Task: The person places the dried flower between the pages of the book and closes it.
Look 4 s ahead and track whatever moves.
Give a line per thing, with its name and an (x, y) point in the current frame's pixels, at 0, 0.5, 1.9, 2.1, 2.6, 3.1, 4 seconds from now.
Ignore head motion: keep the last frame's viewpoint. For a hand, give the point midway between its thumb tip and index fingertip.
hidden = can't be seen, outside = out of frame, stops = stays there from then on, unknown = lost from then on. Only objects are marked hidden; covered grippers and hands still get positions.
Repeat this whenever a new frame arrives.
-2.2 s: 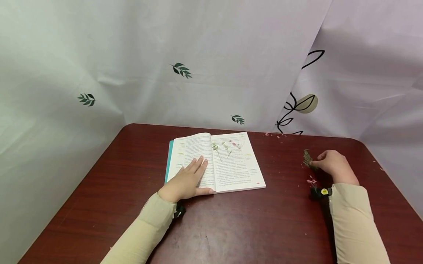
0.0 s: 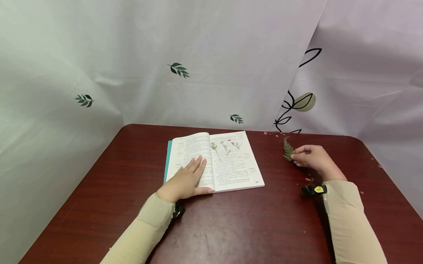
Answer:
dried green fern leaf: (288, 150) (279, 147) (244, 154) (238, 158) (226, 168) (225, 171) (224, 172)
right hand: (292, 156) (283, 153) (247, 161) (241, 165) (229, 173) (228, 176) unknown

